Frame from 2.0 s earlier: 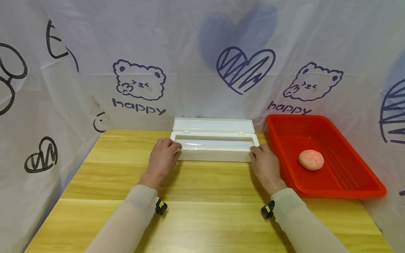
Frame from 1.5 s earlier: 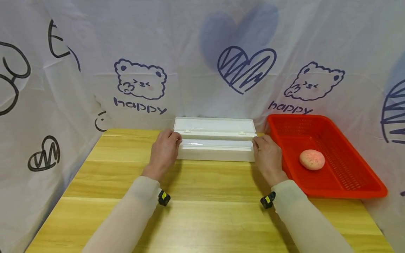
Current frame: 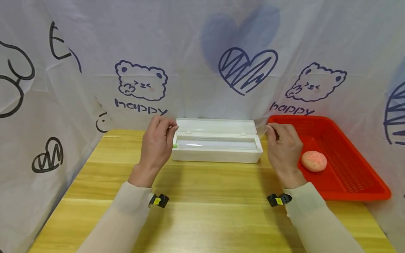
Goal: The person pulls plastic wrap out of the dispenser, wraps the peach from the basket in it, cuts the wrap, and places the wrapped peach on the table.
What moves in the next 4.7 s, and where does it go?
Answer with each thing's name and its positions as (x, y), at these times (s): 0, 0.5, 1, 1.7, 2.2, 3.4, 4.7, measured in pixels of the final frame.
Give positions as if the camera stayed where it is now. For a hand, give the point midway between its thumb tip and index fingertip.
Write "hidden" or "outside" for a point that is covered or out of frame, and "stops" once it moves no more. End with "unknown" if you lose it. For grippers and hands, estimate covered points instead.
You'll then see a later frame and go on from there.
clear plastic wrap sheet: (219, 137) (221, 139) (223, 142) (225, 145) (227, 151) (221, 198) (218, 203)
left hand: (176, 127) (174, 135) (171, 139) (168, 147) (160, 158) (171, 245) (160, 252)
right hand: (265, 124) (271, 128) (279, 131) (293, 136) (306, 146) (269, 252) outside

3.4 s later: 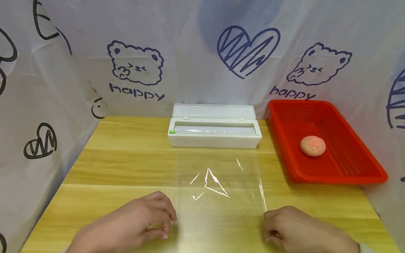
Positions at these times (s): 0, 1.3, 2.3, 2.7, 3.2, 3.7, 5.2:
left hand: (169, 230) (159, 235) (171, 231) (170, 235) (167, 233) (177, 224) (183, 197)
right hand: (265, 235) (263, 249) (263, 239) (272, 242) (239, 200) (237, 202) (243, 202)

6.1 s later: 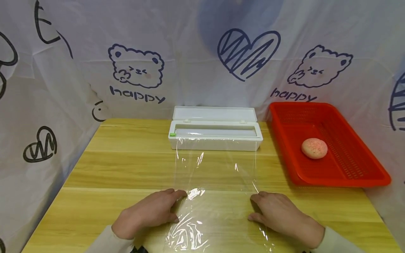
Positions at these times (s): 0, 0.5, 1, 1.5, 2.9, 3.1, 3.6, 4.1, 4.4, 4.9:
pink peach: (315, 148) (315, 148) (315, 148) (315, 148) (312, 149) (310, 148) (306, 136) (274, 137) (243, 169) (222, 206)
right hand: (248, 207) (252, 191) (272, 161) (300, 139) (304, 142) (302, 140) (299, 135) (269, 138) (239, 167) (217, 202)

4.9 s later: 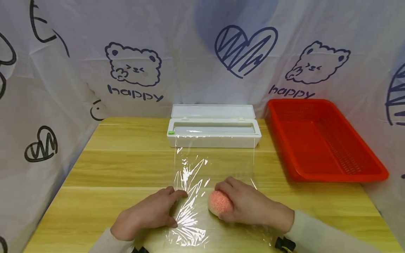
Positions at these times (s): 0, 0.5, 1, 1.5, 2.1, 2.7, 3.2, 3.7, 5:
clear plastic wrap sheet: (215, 186) (215, 186) (215, 186) (215, 186) (216, 187) (216, 186) (216, 184) (216, 181) (216, 172)
pink peach: (220, 203) (218, 211) (219, 210) (218, 211) (217, 220) (217, 220) (216, 217) (218, 214) (216, 202)
left hand: (182, 205) (182, 205) (181, 212) (180, 240) (182, 233) (182, 226) (183, 222) (208, 220) (214, 194)
right hand: (216, 199) (213, 207) (215, 207) (216, 209) (216, 217) (217, 224) (216, 214) (216, 208) (221, 195)

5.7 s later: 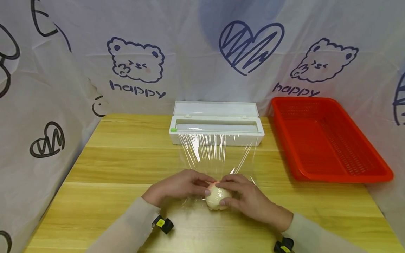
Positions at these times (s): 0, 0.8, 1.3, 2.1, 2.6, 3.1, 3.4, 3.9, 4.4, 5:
clear plastic wrap sheet: (218, 167) (218, 167) (218, 163) (218, 162) (217, 157) (217, 154) (217, 153) (217, 151) (217, 147) (215, 145)
pink peach: (218, 196) (219, 193) (220, 191) (219, 185) (216, 179) (217, 172) (217, 170) (219, 167) (217, 160) (215, 154)
left hand: (211, 184) (191, 165) (219, 188) (216, 182) (214, 173) (210, 165) (205, 158) (216, 165) (214, 155) (210, 151)
right hand: (216, 191) (218, 184) (221, 179) (242, 168) (217, 177) (217, 168) (217, 165) (217, 157) (217, 161) (214, 151)

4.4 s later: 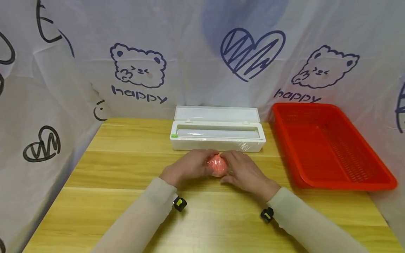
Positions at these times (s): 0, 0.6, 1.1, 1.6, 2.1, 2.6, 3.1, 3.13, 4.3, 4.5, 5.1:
clear plastic wrap sheet: (218, 153) (217, 151) (216, 149) (215, 149) (215, 149) (206, 153) (204, 154) stops
pink peach: (218, 165) (217, 159) (215, 157) (215, 155) (215, 155) (216, 155) (215, 155) (215, 155) (214, 158) stops
left hand: (215, 160) (211, 156) (211, 155) (212, 153) (212, 152) (192, 158) (172, 140) (172, 139) (179, 134) stops
right hand: (218, 166) (215, 156) stops

